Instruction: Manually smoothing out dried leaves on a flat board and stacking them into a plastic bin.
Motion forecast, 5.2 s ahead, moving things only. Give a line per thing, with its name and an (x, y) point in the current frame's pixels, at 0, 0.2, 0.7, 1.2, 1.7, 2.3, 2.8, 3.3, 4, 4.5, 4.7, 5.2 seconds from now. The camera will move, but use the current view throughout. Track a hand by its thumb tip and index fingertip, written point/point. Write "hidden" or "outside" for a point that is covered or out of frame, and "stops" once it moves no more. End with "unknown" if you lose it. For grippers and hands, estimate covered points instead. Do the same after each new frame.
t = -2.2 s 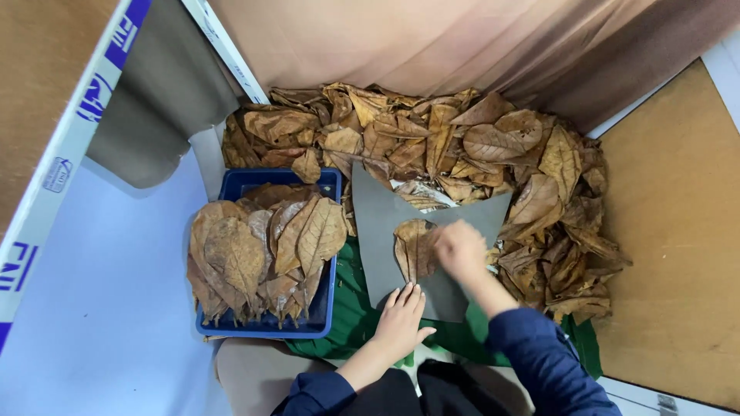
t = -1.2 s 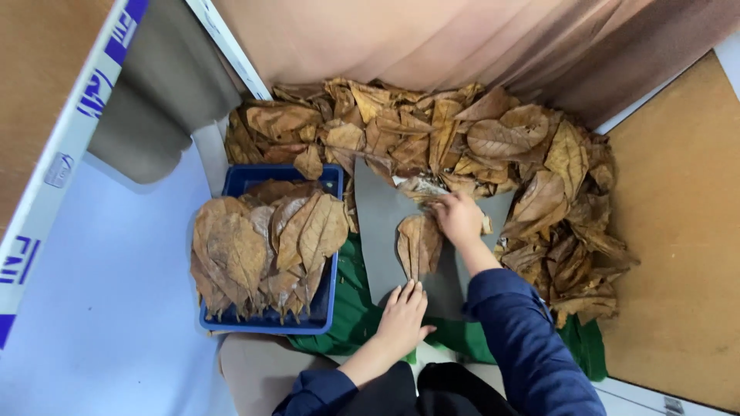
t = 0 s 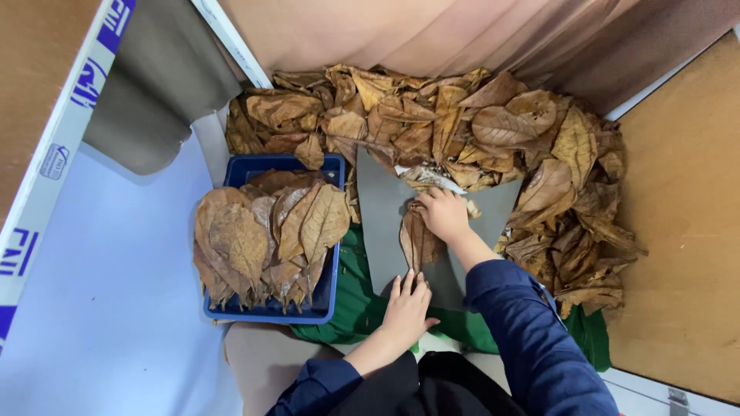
crumpled brown-stained wiping cloth: (460, 207) (488, 229) (460, 218) (467, 237) (464, 237) (472, 235) (478, 236) (466, 260) (488, 262) (480, 258) (470, 247) (459, 241)
small rounded brown dried leaf: (417, 239) (426, 237) (422, 247) (435, 232) (433, 233) (432, 231) (436, 234) (432, 245) (435, 246) (421, 243) stops
left hand: (439, 320)/(427, 282) (439, 320)/(427, 284) (442, 321)/(427, 291) (445, 321)/(429, 288) (444, 322)/(428, 287) (430, 292)/(427, 286) (445, 259)/(443, 260) (412, 253)/(404, 259) (429, 251)/(421, 241) (409, 254)/(398, 257) (430, 305)/(419, 278) (434, 319)/(421, 279)
right hand: (422, 207)/(419, 197) (446, 228)/(442, 219) (419, 235)/(419, 228) (421, 254)/(417, 247) (424, 258)/(417, 250) (427, 248)/(425, 240) (474, 226)/(480, 218) (469, 251)/(466, 241) (443, 266)/(440, 255) (433, 268)/(428, 258) (430, 259)/(425, 253) (417, 259)/(413, 252)

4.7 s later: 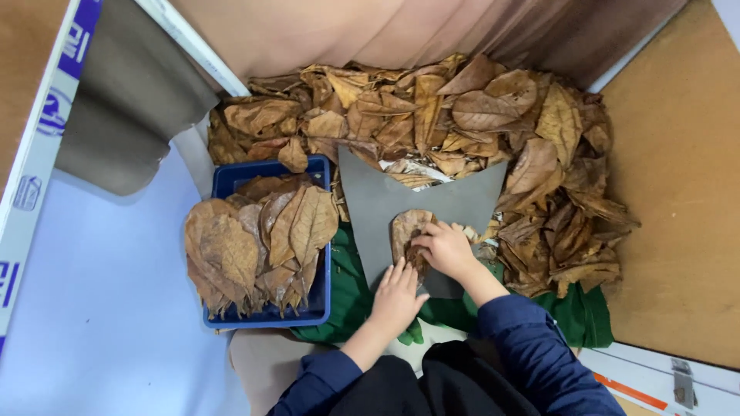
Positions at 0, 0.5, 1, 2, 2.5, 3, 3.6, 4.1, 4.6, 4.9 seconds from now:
crumpled brown-stained wiping cloth: (462, 235) (451, 230) (444, 226) (444, 192) (473, 192) (468, 232) (471, 239) (473, 245) (462, 231) (438, 190)
left hand: (427, 296)/(414, 271) (432, 310)/(416, 272) (432, 313)/(415, 273) (436, 315)/(416, 267) (435, 315)/(421, 273) (432, 315)/(423, 273) (438, 317)/(429, 271) (440, 317)/(428, 271) (440, 322)/(422, 274) (438, 322)/(421, 273)
right hand: (423, 251)/(418, 245) (411, 252)/(405, 245) (403, 248)/(397, 243) (439, 180)/(442, 175) (467, 185)/(460, 200) (430, 237)/(424, 235) (427, 243)/(422, 238) (431, 257)/(424, 248) (423, 244)/(416, 240) (417, 197)/(417, 191)

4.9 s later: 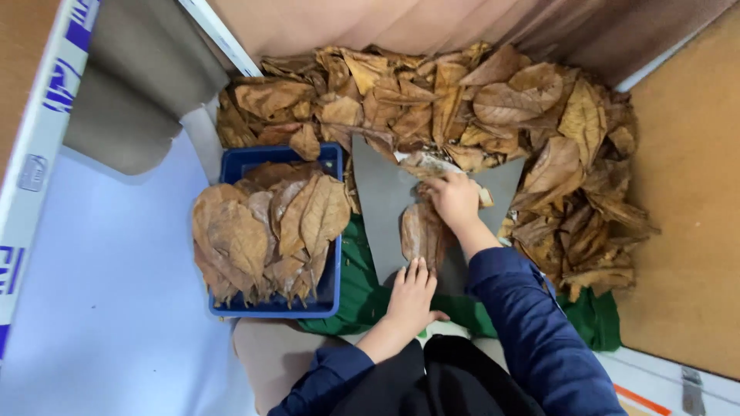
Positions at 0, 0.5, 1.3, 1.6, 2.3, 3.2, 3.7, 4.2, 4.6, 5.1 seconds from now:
crumpled brown-stained wiping cloth: (453, 185) (475, 193) (483, 260) (472, 261) (448, 256) (450, 255) (483, 256) (478, 219) (460, 232) (452, 226)
small rounded brown dried leaf: (422, 236) (421, 233) (395, 231) (293, 221) stops
broad dried leaf with glossy purplish-brown face: (515, 99) (515, 99) (515, 99) (515, 99) (515, 99) (477, 66) (425, 234) (418, 232) (419, 225) (417, 223)
left hand: (449, 320)/(433, 269) (446, 315)/(431, 265) (380, 226)/(371, 224) (276, 209)/(249, 187) (422, 169)/(416, 169) (456, 71)/(459, 49) (406, 258)/(403, 234) (431, 307)/(424, 278) (431, 309)/(425, 277) (415, 306)/(424, 277)
right hand: (432, 191)/(432, 185) (433, 192)/(434, 202) (488, 257)/(494, 241) (477, 258)/(481, 242) (433, 265)/(429, 251) (435, 260)/(433, 246) (486, 251)/(485, 239) (439, 208)/(444, 214) (416, 255)/(411, 248) (408, 246)/(406, 254)

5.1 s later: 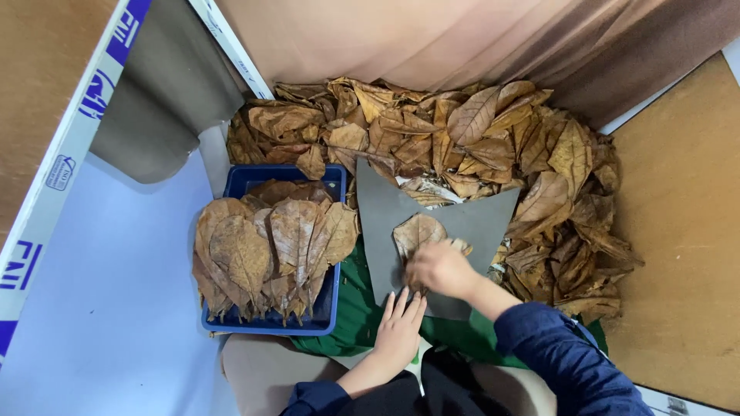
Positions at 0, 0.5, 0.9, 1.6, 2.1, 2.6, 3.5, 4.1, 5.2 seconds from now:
crumpled brown-stained wiping cloth: (453, 248) (465, 237) (444, 219) (507, 272) (482, 279) (469, 273) (442, 217) (451, 218) (474, 240)
broad dried leaf with glossy purplish-brown face: (419, 245) (418, 251) (420, 248) (446, 245) (445, 253) (440, 250) (421, 254) (419, 255) (415, 248)
left hand: (414, 327)/(424, 299) (407, 324)/(425, 298) (434, 304)/(426, 296) (414, 256)/(410, 261) (407, 312)/(424, 298) (427, 305)/(430, 298) (439, 329)/(427, 312) (418, 325)/(424, 324) (423, 322)/(426, 318)
right hand: (410, 266)/(408, 274) (433, 229)/(432, 235) (435, 214)/(439, 207) (506, 264)/(511, 255) (440, 279)/(438, 270) (440, 275)/(439, 267) (417, 215)/(417, 208) (410, 216)/(414, 213) (441, 242)/(440, 257)

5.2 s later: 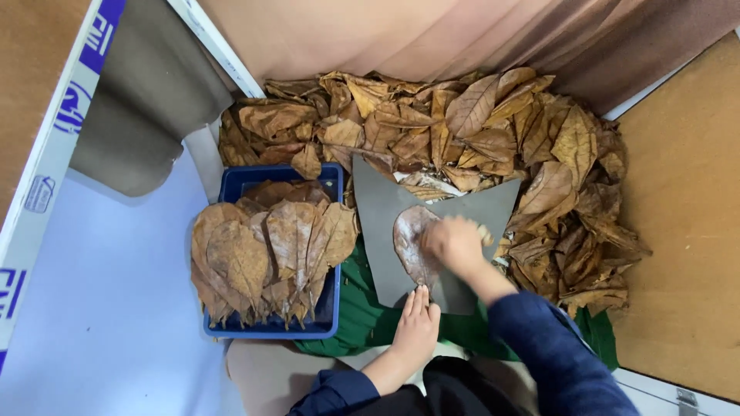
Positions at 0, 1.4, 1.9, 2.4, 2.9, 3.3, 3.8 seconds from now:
crumpled brown-stained wiping cloth: (476, 235) (422, 203) (496, 189) (464, 248) (459, 251) (456, 250) (466, 246)
broad dried leaf with glossy purplish-brown face: (416, 244) (415, 246) (417, 244) (426, 249) (298, 230) (283, 225) (291, 238)
left hand: (426, 319)/(430, 314) (424, 319)/(427, 316) (428, 310)/(429, 299) (412, 251)/(394, 240) (285, 236)/(260, 225) (322, 256)/(316, 230) (461, 199)/(460, 192)
right hand: (443, 237)/(442, 253) (408, 200)/(412, 192) (503, 182)/(497, 176) (463, 250)/(469, 236) (460, 250)/(461, 236) (457, 256)/(456, 237) (456, 259)/(467, 226)

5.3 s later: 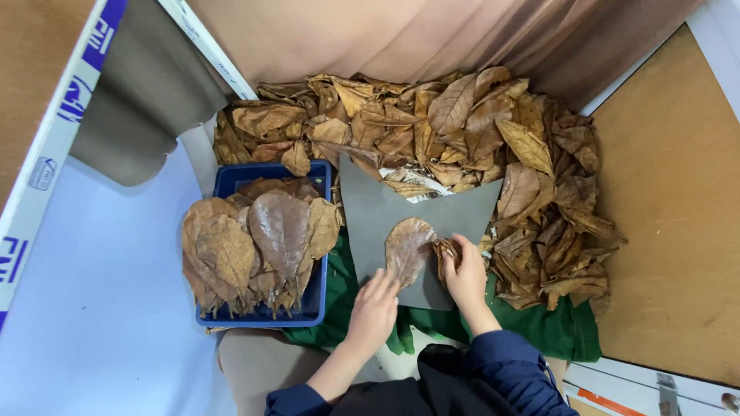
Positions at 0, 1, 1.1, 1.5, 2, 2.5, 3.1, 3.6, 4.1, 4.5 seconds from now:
crumpled brown-stained wiping cloth: (446, 254) (448, 222) (432, 212) (441, 234) (432, 252) (445, 231) (475, 260) (458, 251) (450, 224) (426, 199)
narrow oval tan dried leaf: (408, 251) (401, 252) (401, 251) (399, 248) (405, 242) (406, 241) (416, 239) (416, 235) (411, 237) (410, 239)
left hand: (395, 299)/(399, 280) (402, 317)/(404, 291) (400, 318)/(404, 291) (401, 318)/(404, 290) (400, 317)/(404, 288) (416, 269)/(412, 269) (381, 263)/(380, 250) (418, 308)/(416, 280) (423, 314)/(413, 278) (424, 312)/(414, 275)
right hand: (449, 255)/(454, 237) (401, 219)/(403, 214) (411, 204)/(412, 200) (397, 239)/(397, 244) (393, 269)/(390, 261) (439, 220)/(444, 213) (474, 248)/(478, 241) (430, 251)/(421, 245) (415, 223)/(411, 225) (396, 204)/(393, 198)

